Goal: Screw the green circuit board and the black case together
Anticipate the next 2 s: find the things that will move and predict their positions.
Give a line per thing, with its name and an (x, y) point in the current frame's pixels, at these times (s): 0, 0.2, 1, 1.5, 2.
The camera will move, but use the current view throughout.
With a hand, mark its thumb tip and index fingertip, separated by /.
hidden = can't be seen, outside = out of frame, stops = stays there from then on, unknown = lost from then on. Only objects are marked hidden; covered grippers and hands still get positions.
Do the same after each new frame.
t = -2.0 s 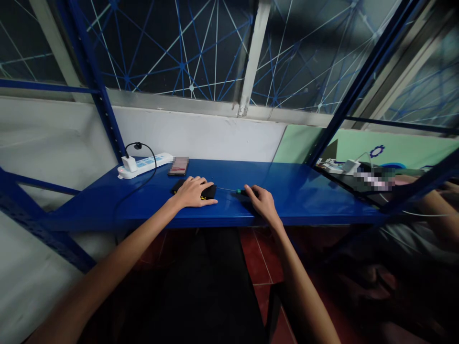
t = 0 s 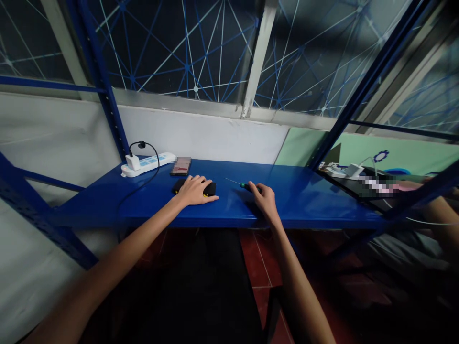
green and black screwdriver: (243, 184) (235, 181) (232, 185) stops
left hand: (218, 198)/(212, 182) (217, 196)/(214, 178) (211, 181)/(209, 180) stops
right hand: (249, 182)/(255, 196) (239, 177)/(245, 189) (240, 182)/(243, 194) stops

